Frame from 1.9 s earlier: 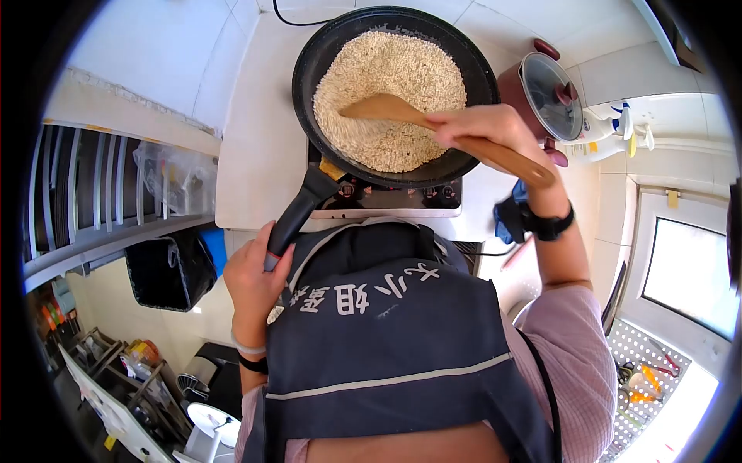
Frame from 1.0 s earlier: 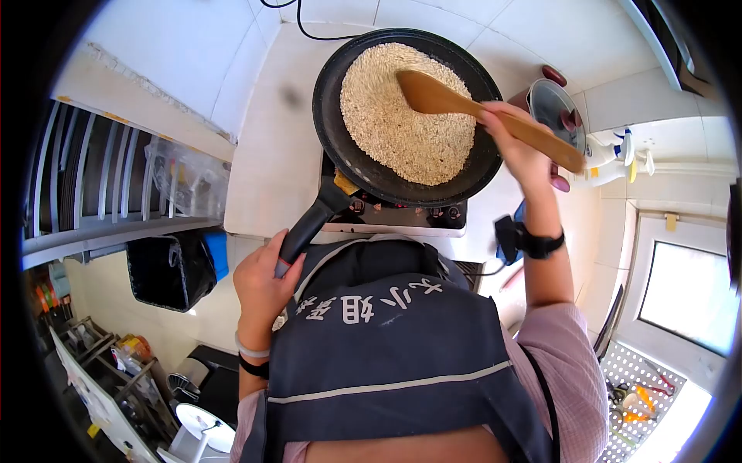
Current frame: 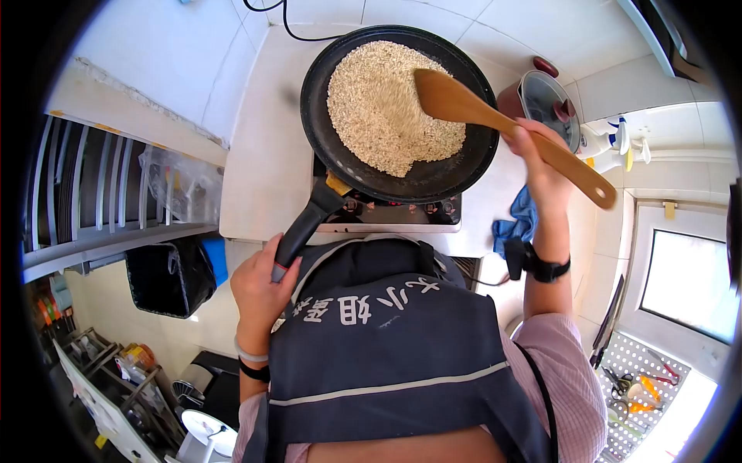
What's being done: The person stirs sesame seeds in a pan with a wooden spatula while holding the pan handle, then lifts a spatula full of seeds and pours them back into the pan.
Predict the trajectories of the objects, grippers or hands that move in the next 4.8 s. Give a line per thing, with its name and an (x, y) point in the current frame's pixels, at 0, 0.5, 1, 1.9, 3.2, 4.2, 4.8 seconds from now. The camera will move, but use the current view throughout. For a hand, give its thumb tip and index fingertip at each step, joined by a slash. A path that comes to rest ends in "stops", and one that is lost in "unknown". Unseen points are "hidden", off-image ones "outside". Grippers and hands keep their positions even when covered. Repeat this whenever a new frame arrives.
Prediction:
wooden spatula: (510, 128) (487, 93) (470, 163) (459, 80) (546, 132) (519, 160) (468, 116)
pile of sesame seeds: (394, 108) (391, 109) (387, 119) (395, 119) (393, 110) (392, 124) (396, 117)
right hand: (514, 126)/(513, 118) (493, 81)/(490, 80) (480, 178)/(475, 169) (459, 88)/(456, 78) (549, 121)/(546, 117) (526, 172)/(524, 167) (464, 115)/(463, 108)

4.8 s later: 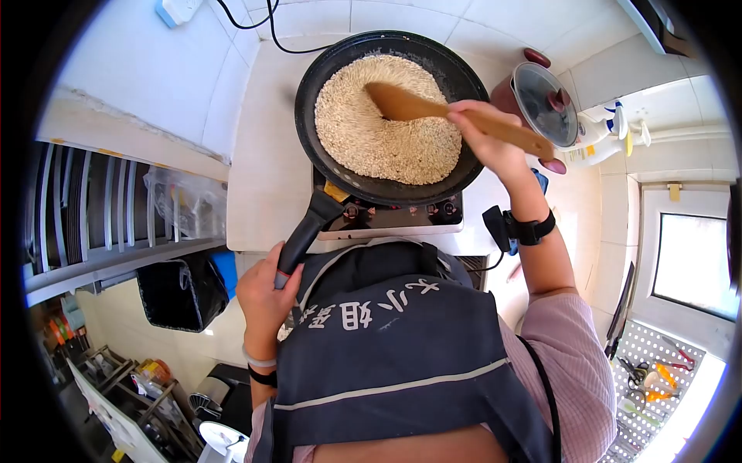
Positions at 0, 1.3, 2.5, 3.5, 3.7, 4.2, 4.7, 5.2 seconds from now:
wooden spatula: (458, 115) (479, 179) (473, 151) (531, 118) (529, 116) (433, 112) (507, 96) (470, 87)
right hand: (453, 114)/(452, 107) (485, 195)/(478, 181) (484, 159)/(477, 153) (535, 110)/(531, 101) (531, 105)/(530, 101) (449, 121)/(439, 116) (502, 99)/(501, 87) (456, 88)/(448, 75)

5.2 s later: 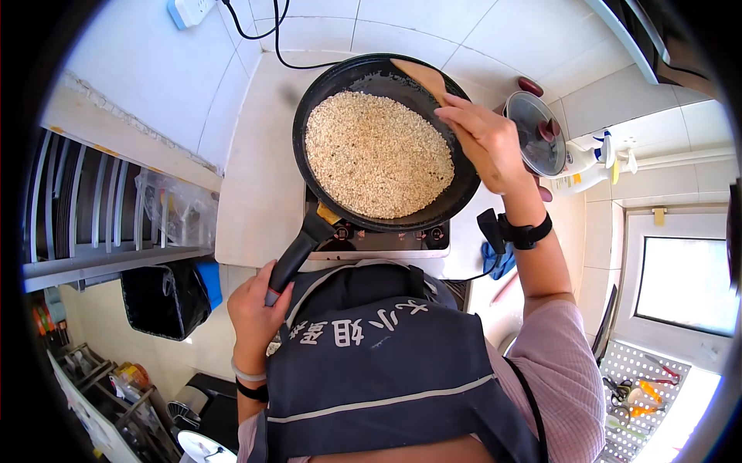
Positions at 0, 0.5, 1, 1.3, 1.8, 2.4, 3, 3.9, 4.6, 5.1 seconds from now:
wooden spatula: (466, 119) (489, 163) (485, 185) (483, 191) (490, 183) (467, 205) (435, 163) (469, 188) (483, 121) (445, 181)
right hand: (453, 119)/(446, 107) (486, 168)/(482, 153) (484, 195)/(478, 178) (477, 198)/(476, 180) (482, 187)/(483, 176) (459, 206)/(461, 198) (434, 168)/(428, 159) (468, 192)/(460, 184) (489, 108)/(488, 106) (455, 192)/(449, 187)

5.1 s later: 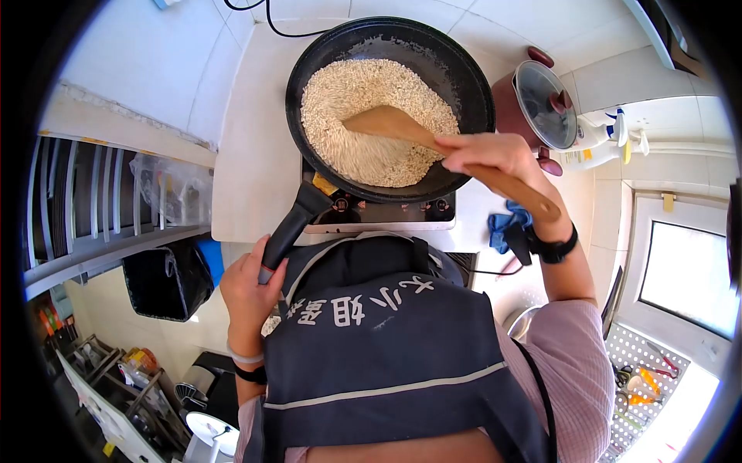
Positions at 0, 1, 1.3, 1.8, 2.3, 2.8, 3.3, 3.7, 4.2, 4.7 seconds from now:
wooden spatula: (452, 149) (436, 72) (460, 152) (463, 139) (545, 141) (453, 82) (511, 187) (454, 110) (459, 118) (519, 199)
pile of sesame seeds: (378, 122) (389, 117) (383, 117) (383, 112) (384, 105) (378, 108) (386, 121) (385, 115) stops
right hand: (462, 161)/(456, 156) (440, 81)/(435, 72) (471, 161)/(461, 152) (458, 144)/(454, 134) (549, 129)/(548, 122) (453, 71)/(448, 65) (510, 203)/(506, 191) (446, 110)/(445, 101) (456, 124)/(451, 113) (517, 208)/(512, 200)

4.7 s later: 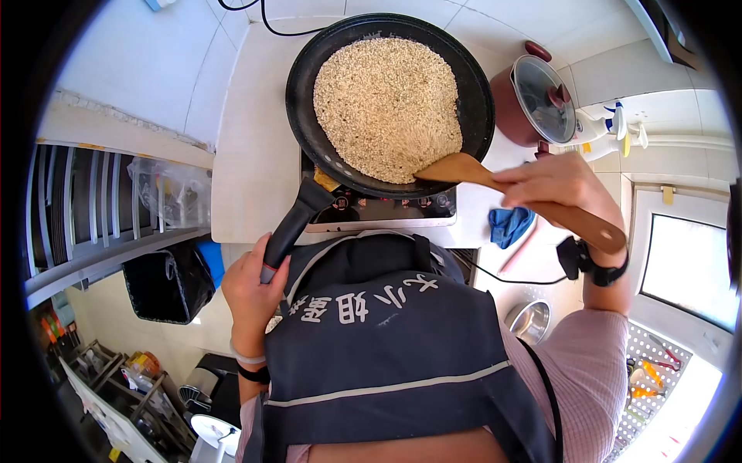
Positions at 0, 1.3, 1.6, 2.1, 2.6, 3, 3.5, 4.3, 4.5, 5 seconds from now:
wooden spatula: (522, 194) (448, 99) (479, 179) (451, 127) (484, 91) (430, 144) (519, 118) (428, 127) (481, 105) (469, 159)
right hand: (520, 204)/(515, 196) (452, 97)/(446, 88) (488, 196)/(482, 186) (450, 133)/(448, 120) (479, 86)/(481, 77) (422, 141)/(419, 131) (513, 109)/(515, 103) (427, 137)/(423, 128) (478, 107)/(478, 95) (475, 169)/(473, 160)

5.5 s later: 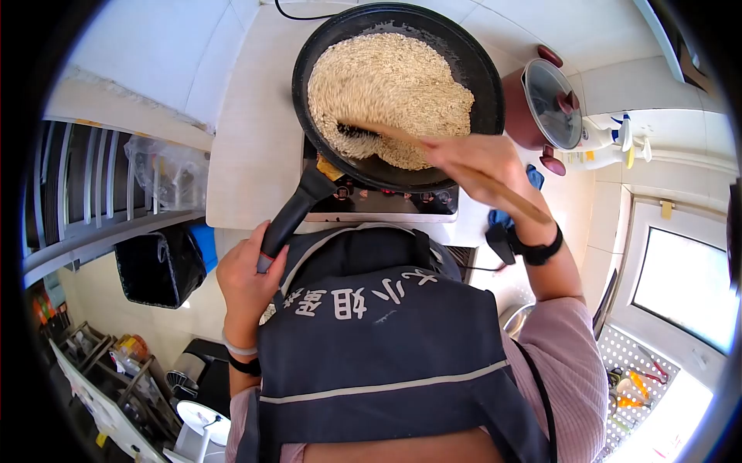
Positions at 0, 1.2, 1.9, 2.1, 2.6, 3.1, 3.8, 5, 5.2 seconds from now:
wooden spatula: (445, 161) (524, 117) (476, 77) (452, 125) (448, 163) (510, 89) (505, 197) (468, 72) (442, 125)
right hand: (441, 165)/(435, 155) (523, 114)/(522, 104) (469, 69)/(463, 63) (464, 130)/(456, 121) (453, 167)/(447, 155) (502, 88)/(503, 77) (506, 205)/(501, 193) (463, 64)/(458, 56) (457, 141)/(448, 131)

